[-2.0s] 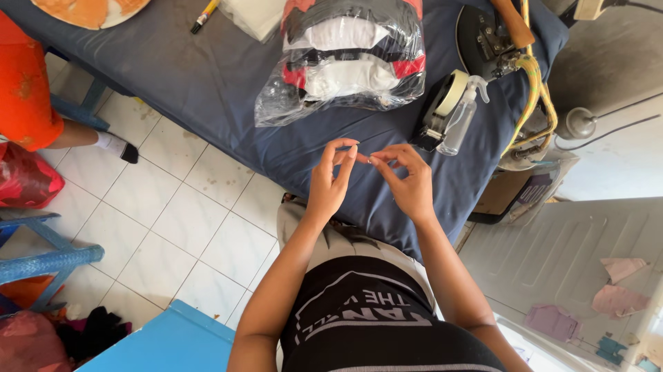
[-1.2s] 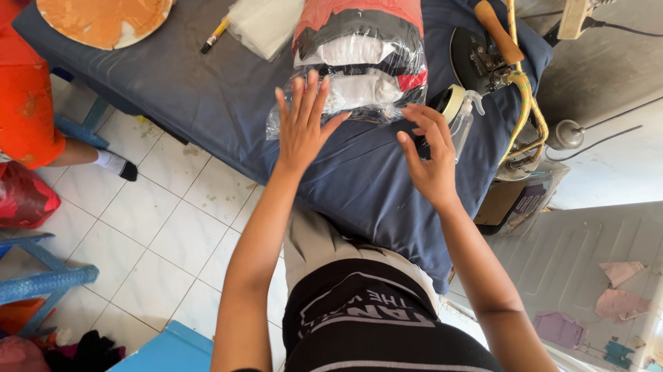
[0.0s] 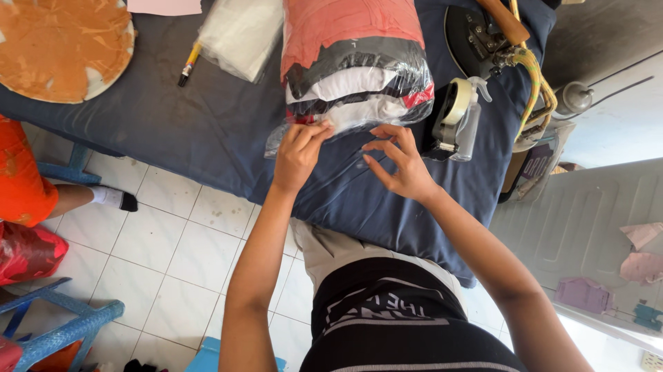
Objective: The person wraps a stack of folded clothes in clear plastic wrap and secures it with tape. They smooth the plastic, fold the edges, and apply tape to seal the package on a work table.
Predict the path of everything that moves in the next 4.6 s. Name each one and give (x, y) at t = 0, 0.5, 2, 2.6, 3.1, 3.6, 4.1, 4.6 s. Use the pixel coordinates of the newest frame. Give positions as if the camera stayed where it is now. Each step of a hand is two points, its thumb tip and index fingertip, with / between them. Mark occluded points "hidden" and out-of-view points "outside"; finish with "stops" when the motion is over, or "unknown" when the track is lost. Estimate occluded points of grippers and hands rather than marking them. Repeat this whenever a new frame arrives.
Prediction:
strip of clear tape: (357, 154) (358, 143) (337, 125) hidden hidden hidden hidden hidden
left hand: (326, 136)/(331, 128) (324, 135)/(331, 123) (315, 135)/(320, 124) (314, 136)/(317, 126) (318, 133)/(319, 128) (319, 132)/(320, 128) (310, 170)/(319, 160) (269, 132)/(278, 92)
right hand: (368, 160)/(367, 146) (356, 141)/(360, 132) (334, 126)/(351, 103) (336, 109)/(359, 104) (334, 118)/(354, 101) (328, 128)/(345, 112) (352, 162)/(360, 151) (283, 155)/(311, 142)

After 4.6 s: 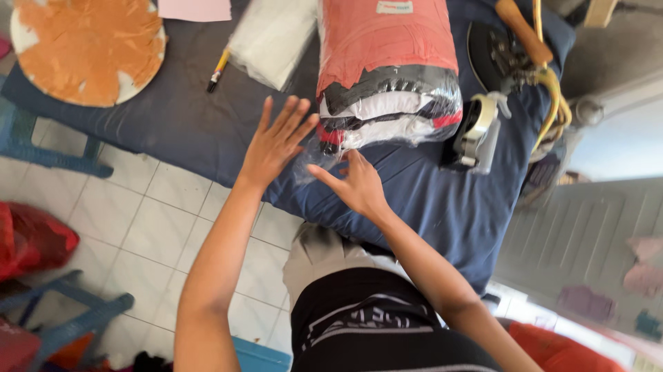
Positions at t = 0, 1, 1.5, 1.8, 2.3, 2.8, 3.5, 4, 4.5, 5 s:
plastic-wrapped stack of folded clothes: (386, 70) (390, 70) (392, 76) (400, 69) (412, 65) (407, 66) stops
left hand: (300, 146)/(315, 111) (351, 154)/(383, 143) (361, 145)/(381, 135) (376, 138)/(399, 128) (395, 135)/(420, 125) (396, 148)/(415, 126) (384, 159)/(415, 129) (379, 150)/(408, 131) (384, 145)/(408, 125) (389, 151)/(413, 125)
right hand: (317, 171)/(342, 157) (347, 166)/(355, 161) (357, 170)/(357, 158) (368, 162)/(386, 148) (393, 176)/(422, 157) (385, 160)/(397, 151) (393, 141)/(388, 155) (395, 145)/(391, 151) (386, 159)/(400, 144) (395, 150)/(388, 152)

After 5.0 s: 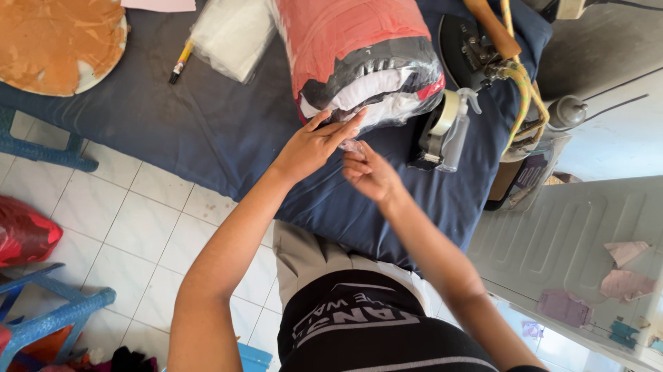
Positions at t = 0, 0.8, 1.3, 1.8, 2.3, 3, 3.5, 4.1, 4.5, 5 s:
left hand: (341, 142)/(360, 115) (341, 139)/(363, 109) (335, 145)/(344, 135) (336, 141)/(343, 133) (340, 147)/(344, 141) (343, 154)/(342, 140) (335, 145)/(339, 138) (338, 138)/(339, 135) (346, 145)/(342, 133) (342, 136)/(343, 131)
right hand: (351, 143)/(345, 144) (351, 149)/(352, 143) (353, 143)/(347, 147) (360, 155)/(348, 137) (354, 144)/(348, 151) (356, 140)/(354, 137) (365, 137)/(364, 128) (359, 147)/(350, 131) (362, 138)/(351, 129) (357, 146)/(355, 133)

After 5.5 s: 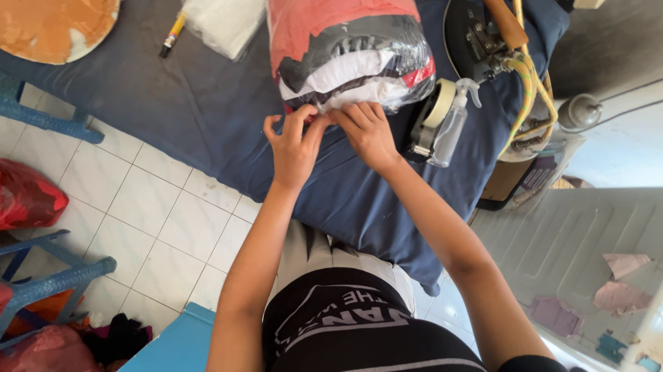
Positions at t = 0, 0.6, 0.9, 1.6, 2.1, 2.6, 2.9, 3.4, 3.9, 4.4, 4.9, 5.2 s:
plastic-wrapped stack of folded clothes: (350, 39) (350, 52) (349, 58) (349, 58) (349, 58) (349, 58) (349, 58) (349, 58) (349, 55) (345, 36) stops
strip of clear tape: hidden hidden hidden hidden (415, 168) (405, 171) (395, 173) (370, 175) (344, 166) (333, 157) (363, 128) hidden
left hand: (325, 124)/(324, 116) (325, 126)/(325, 118) (369, 148)/(371, 136) (411, 154)/(412, 139) (406, 153)/(410, 140) (409, 163)/(400, 149) (395, 170)/(387, 157) (365, 176)/(355, 156) (314, 147)/(319, 127) (321, 132)/(318, 115) (320, 131)/(322, 125) (316, 137)/(325, 128)
right hand: (341, 125)/(332, 109) (411, 161)/(411, 152) (437, 144)/(442, 137) (435, 139)/(429, 149) (416, 174)/(411, 183) (409, 170)/(400, 177) (401, 178)/(392, 182) (375, 175)/(377, 166) (349, 171)/(353, 159) (329, 167)/(329, 147) (346, 151)/(379, 125) (332, 140)/(351, 126)

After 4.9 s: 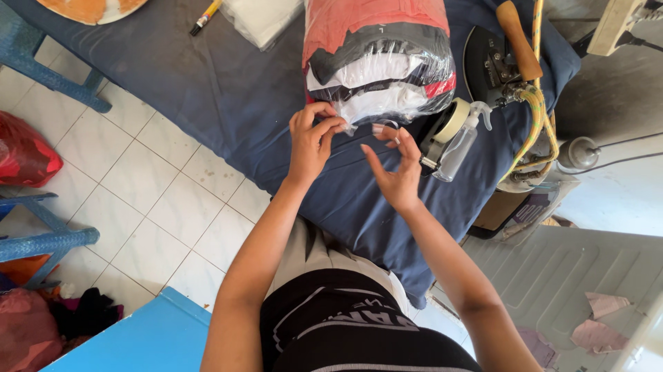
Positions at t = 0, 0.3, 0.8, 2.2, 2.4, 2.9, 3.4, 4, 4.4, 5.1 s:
strip of clear tape: (381, 129) hidden hidden hidden hidden (347, 129) (354, 130) (361, 130) (354, 136) (344, 126)
left hand: (339, 127)/(342, 122) (334, 132)/(344, 125) (341, 134)/(342, 125) (347, 126)/(344, 118) (340, 123)/(342, 111) (336, 125)/(344, 114) (335, 117)/(345, 103) (337, 124)/(342, 111) stops
right hand: (361, 149)/(398, 128) (348, 138)/(371, 126) (349, 137)/(397, 123) (360, 115)/(363, 103) (352, 117)/(372, 102) (363, 124)/(352, 118) (361, 131)/(370, 117) (377, 132)/(376, 123) (360, 137)/(367, 125) (351, 125)/(354, 117)

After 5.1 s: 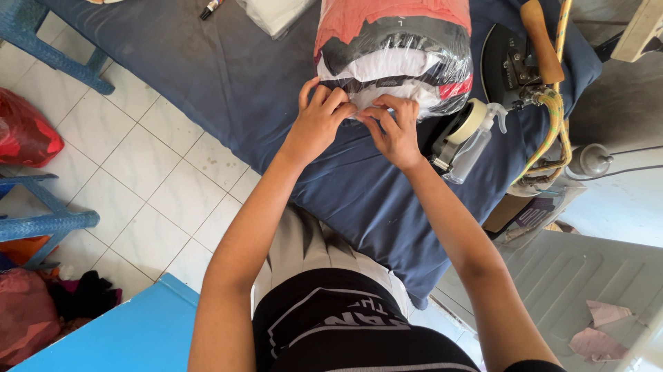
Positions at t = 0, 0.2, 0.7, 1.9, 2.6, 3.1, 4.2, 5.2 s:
plastic-wrapped stack of folded clothes: (393, 37) (393, 37) (394, 36) (394, 37) (395, 39) (394, 38) (396, 53) (396, 53)
strip of clear tape: (354, 121) (354, 121) (356, 116) (356, 107) (356, 104) (353, 103) hidden hidden
left hand: (344, 114)/(353, 110) (343, 115)/(352, 110) (344, 117)/(350, 110) (350, 99)/(344, 96) (348, 105)/(347, 102) (351, 111)/(344, 103) (349, 147)/(348, 140) (434, 166)/(441, 144)
right hand: (361, 120)/(365, 112) (361, 117)/(366, 109) (357, 121)/(367, 109) (364, 115)/(367, 110) (363, 103)/(365, 97) (364, 96)/(384, 101) (470, 137)/(462, 139) (459, 163)/(452, 170)

